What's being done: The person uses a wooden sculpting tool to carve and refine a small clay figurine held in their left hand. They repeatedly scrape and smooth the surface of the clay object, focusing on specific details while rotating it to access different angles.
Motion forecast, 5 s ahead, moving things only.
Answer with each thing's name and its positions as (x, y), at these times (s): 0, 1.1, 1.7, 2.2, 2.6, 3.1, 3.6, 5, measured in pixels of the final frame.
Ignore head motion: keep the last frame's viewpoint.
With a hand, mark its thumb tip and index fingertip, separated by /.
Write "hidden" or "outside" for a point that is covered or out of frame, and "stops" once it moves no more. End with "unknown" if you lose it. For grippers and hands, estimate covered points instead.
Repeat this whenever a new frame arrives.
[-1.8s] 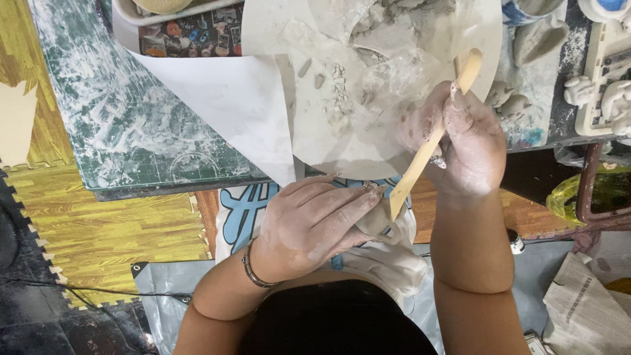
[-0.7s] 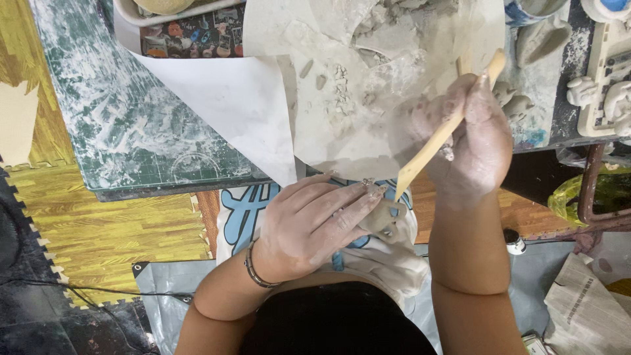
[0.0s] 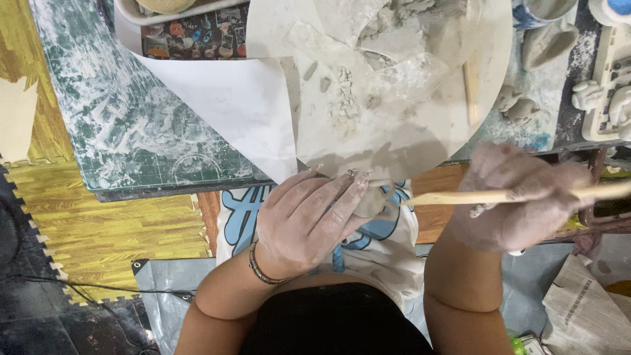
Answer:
small gray clay figurine with looped ears: (374, 203) (359, 187) (360, 185) stops
long wooden sculpting tool with angled blade: (518, 195) (469, 230) (467, 241) (472, 233) (473, 236) (464, 242) (453, 260) (431, 236)
left hand: (373, 213)/(363, 179) (334, 199)/(349, 184) (352, 212)/(353, 186) (356, 214)/(355, 187) (355, 207)/(357, 187) (358, 217)/(358, 189) (354, 204)/(358, 191) (347, 190)/(352, 184)
right hand: (565, 202)/(531, 199) (521, 268)/(472, 228) (492, 266)/(486, 238) (497, 255)/(485, 226) (509, 265)/(484, 230) (489, 268)/(494, 230) (454, 251)/(443, 261) (434, 258)/(444, 246)

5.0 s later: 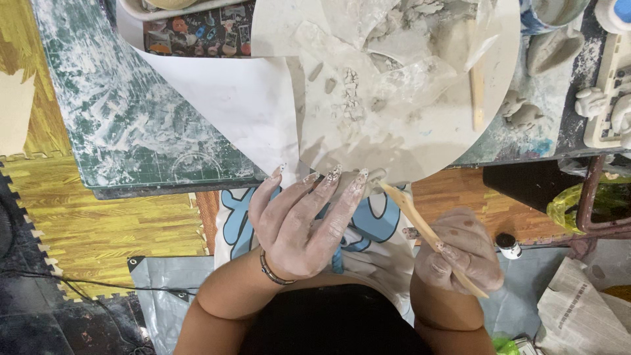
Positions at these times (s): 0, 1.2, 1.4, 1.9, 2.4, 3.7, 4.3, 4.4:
small gray clay figurine with looped ears: (366, 183) (366, 183) (366, 181) (370, 201) stops
long wooden sculpting tool with angled blade: (433, 240) (431, 241) (436, 243) (467, 218) (468, 212) (485, 212) (503, 205) (491, 192)
left hand: (350, 192)/(357, 187) (351, 191)/(356, 189) (355, 188)/(357, 184) (370, 220)/(358, 181) (375, 230)/(361, 183) (351, 224)/(366, 184) (337, 215)/(369, 192) (342, 215)/(371, 192)
right hand: (435, 262)/(445, 250) (425, 253)/(441, 250) (434, 257)/(439, 245) (497, 242)/(487, 220) (504, 234)/(492, 214) (528, 233)/(509, 217) (512, 248)/(499, 226) (473, 236)/(476, 219)

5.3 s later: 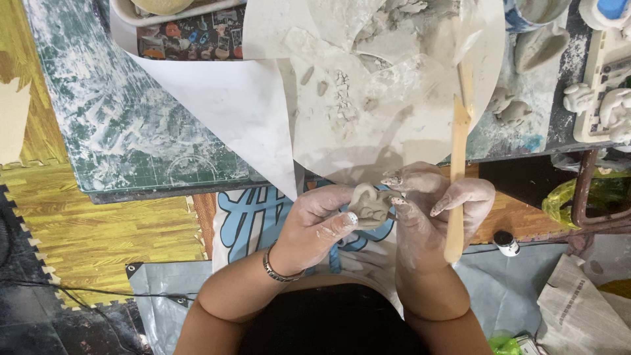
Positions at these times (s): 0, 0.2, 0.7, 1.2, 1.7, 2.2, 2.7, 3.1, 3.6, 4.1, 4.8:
small gray clay figurine with looped ears: (370, 206) (370, 206) (369, 195) (366, 186) (351, 171) (396, 146) (396, 149) (398, 147) (401, 147) (401, 146) (406, 151)
long wooden sculpting tool with angled blade: (457, 179) (457, 179) (513, 160) outside (562, 8) (535, 211) (539, 213) (536, 226) (531, 234) (532, 227) (540, 238)
left hand: (349, 217)/(370, 198) (351, 217)/(371, 198) (348, 211)/(367, 185) (350, 192)/(363, 183) (339, 183)/(348, 160) (380, 172)/(392, 129) (385, 178)/(393, 131) (378, 179)/(393, 130) (388, 178)/(400, 133) (390, 173)/(397, 135) (390, 185)/(402, 124)
right hand: (399, 200)/(443, 200) (400, 201)/(444, 200) (532, 190)/(504, 160) outside (562, 2)/outside (589, 239)/(561, 208) (572, 233)/(555, 209) (563, 254)/(560, 224) (549, 264)/(561, 234) (564, 256)/(557, 228) (584, 276)/(571, 242)

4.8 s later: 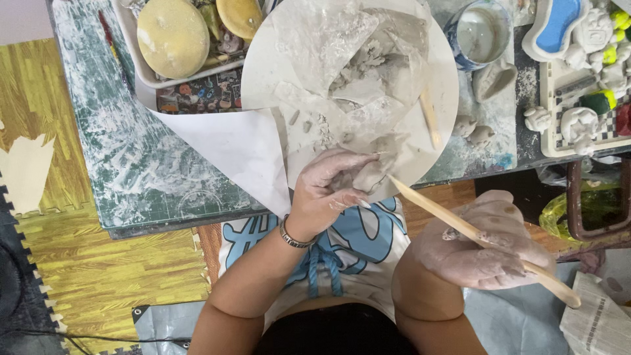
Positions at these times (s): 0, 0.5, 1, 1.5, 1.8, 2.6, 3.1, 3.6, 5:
long wooden sculpting tool with angled blade: (483, 238) (481, 237) (481, 237) (481, 233) (512, 218) (424, 148) (425, 151) (428, 142) (462, 253)
left hand: (358, 201)/(368, 155) (367, 204)/(370, 157) (368, 206)/(371, 157) (369, 204)/(371, 157) (364, 193)/(372, 163) (360, 195)/(372, 170) (359, 194)/(373, 170) (344, 182)/(366, 170) (354, 193)/(369, 164)
right hand: (516, 264)/(508, 239) (509, 258)/(505, 235) (519, 256)/(507, 232) (508, 255)/(505, 232) (554, 240)/(528, 226) (391, 181)/(427, 165) (392, 179)/(426, 167) (407, 184)/(438, 166) (477, 275)/(480, 249)

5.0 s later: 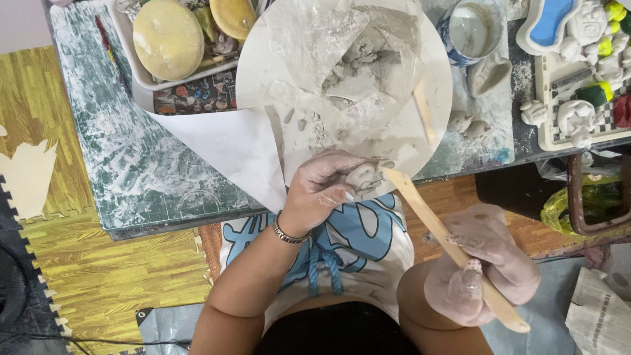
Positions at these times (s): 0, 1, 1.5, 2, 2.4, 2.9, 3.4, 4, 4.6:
small gray clay figurine with looped ears: (367, 176) (368, 179) (361, 169) (358, 178) (353, 211) (354, 217) (355, 218) (338, 155) (342, 164)
long wooden sculpting tool with angled blade: (456, 250) (453, 256) (517, 231) (464, 174) (449, 183) (430, 188) (427, 183) (438, 160) (425, 169)
left hand: (346, 193)/(361, 163) (356, 199)/(366, 162) (338, 180)/(361, 163) (322, 178)/(352, 174) (326, 195)/(362, 206) (328, 203)/(361, 213) (333, 203)/(359, 208) (317, 169)/(339, 146) (330, 186)/(336, 146)
right hand: (471, 272)/(473, 247) (465, 267)/(459, 238) (556, 260)/(540, 234) (510, 184)/(490, 183) (497, 170)/(468, 180) (471, 176)/(446, 184) (468, 173)/(446, 179) (467, 185)/(457, 175) (457, 178)/(446, 170)

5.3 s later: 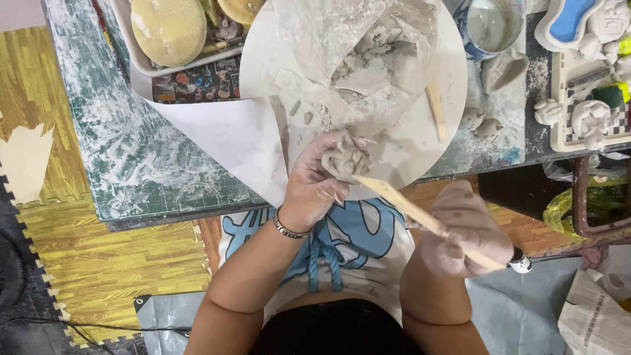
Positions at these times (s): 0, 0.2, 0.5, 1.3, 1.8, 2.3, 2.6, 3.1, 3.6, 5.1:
small gray clay figurine with looped ears: (345, 160) (343, 158) (343, 157) (345, 155) (345, 156) (352, 157) (353, 158) (350, 143) (342, 140) (359, 156)
long wooden sculpting tool with angled blade: (429, 222) (421, 224) (414, 218) (388, 226) (393, 220) (401, 217) (404, 220) (450, 196) (435, 151) (418, 142)
left hand: (341, 186)/(343, 140) (348, 184)/(341, 138) (346, 183)/(338, 141) (347, 182)/(341, 136) (347, 185)/(344, 135) (354, 194)/(351, 147) (351, 188)/(350, 143) (339, 160)/(354, 136) (323, 153)/(342, 132) (334, 168)/(358, 139)
right hand: (448, 256)/(452, 231) (436, 259)/(444, 237) (427, 248)/(436, 226) (379, 248)/(385, 245) (387, 249)/(393, 237) (409, 249)/(411, 234) (417, 257)/(414, 240) (449, 227)/(455, 211) (383, 195)/(398, 181) (360, 185)/(399, 163)

